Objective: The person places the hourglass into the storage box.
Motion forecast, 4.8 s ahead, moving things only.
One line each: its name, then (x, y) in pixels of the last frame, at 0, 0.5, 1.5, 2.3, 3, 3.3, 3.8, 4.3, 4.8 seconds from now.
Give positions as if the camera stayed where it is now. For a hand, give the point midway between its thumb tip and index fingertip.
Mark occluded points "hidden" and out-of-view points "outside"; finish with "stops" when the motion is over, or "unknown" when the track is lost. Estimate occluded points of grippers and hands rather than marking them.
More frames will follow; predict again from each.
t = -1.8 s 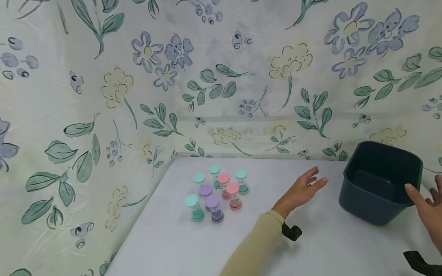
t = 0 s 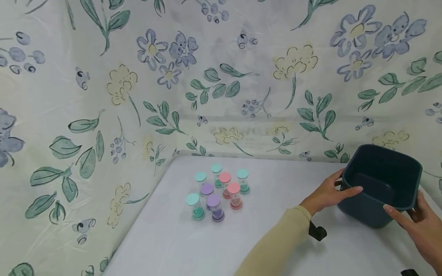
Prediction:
dark teal storage box: (380, 186) (373, 186) (354, 188) (337, 187) (326, 185) (318, 186) (312, 188) (303, 188) (299, 189)
left hand: (341, 177) (334, 179) (316, 185) (303, 186) (293, 186) (286, 188) (281, 190) (272, 192) (268, 193)
right hand: (389, 192) (382, 193) (360, 193) (342, 192) (332, 190) (324, 190) (318, 192) (310, 192) (306, 193)

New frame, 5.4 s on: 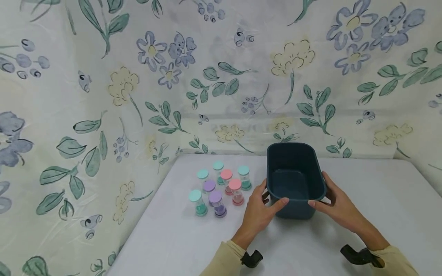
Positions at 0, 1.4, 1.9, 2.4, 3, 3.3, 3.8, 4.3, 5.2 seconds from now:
mint green hourglass: (198, 203) (198, 203) (198, 203) (198, 203) (198, 203) (198, 203) (199, 204) (199, 204) (198, 187)
left hand: (265, 186) (258, 186) (222, 182) (184, 183) (180, 194) (183, 195) (186, 196) (186, 195) (185, 177)

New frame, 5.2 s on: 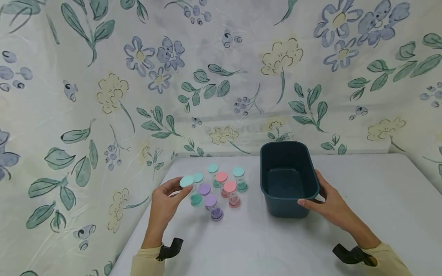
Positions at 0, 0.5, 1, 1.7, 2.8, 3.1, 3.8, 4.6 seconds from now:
mint green hourglass: (192, 191) (203, 178) (217, 164) (239, 147) (270, 145) (272, 150) (275, 159) (278, 162)
left hand: (178, 181) (191, 169) (204, 154) (226, 137) (257, 136) (260, 142) (265, 150) (268, 154)

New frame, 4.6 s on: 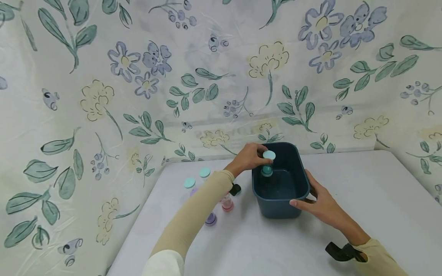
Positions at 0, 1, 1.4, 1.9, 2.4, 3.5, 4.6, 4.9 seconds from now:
left hand: (258, 156) (261, 160) (260, 162) (257, 163) (255, 164) (208, 152) (176, 179) (178, 181)

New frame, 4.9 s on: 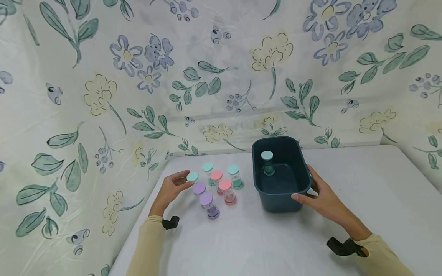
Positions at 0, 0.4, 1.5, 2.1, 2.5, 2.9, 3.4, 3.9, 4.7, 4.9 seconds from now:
mint green hourglass: (195, 182) (194, 182) (191, 163) (202, 156) (216, 148) (232, 146) (250, 149) (259, 150) (269, 162) (269, 163)
left hand: (181, 176) (182, 176) (176, 157) (187, 147) (200, 140) (216, 138) (235, 140) (245, 142) (256, 153) (256, 154)

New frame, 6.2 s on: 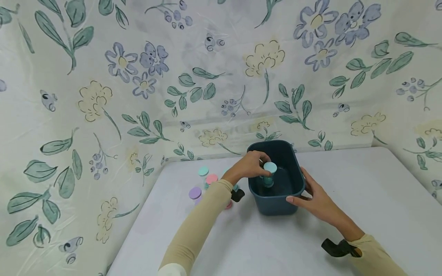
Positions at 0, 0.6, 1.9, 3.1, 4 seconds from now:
left hand: (259, 168) (257, 170) (250, 172) (250, 167) (195, 160)

